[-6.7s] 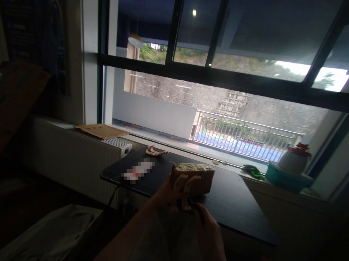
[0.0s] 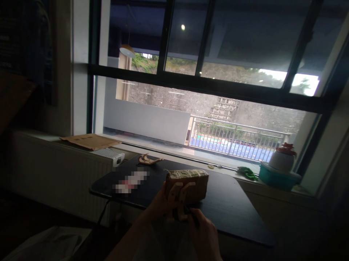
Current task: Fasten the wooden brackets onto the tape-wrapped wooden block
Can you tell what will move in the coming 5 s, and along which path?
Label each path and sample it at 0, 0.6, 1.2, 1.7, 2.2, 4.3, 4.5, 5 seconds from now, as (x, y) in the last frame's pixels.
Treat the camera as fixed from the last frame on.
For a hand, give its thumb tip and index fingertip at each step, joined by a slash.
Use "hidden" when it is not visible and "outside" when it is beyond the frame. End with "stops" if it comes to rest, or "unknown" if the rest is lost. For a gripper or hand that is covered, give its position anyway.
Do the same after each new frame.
right hand: (192, 215)/(189, 213) (195, 220)/(188, 213) (194, 220)/(191, 208) (193, 217)/(190, 211) (196, 222)/(188, 212) (193, 219)/(190, 219) (196, 221)/(193, 209) (197, 217)/(192, 213)

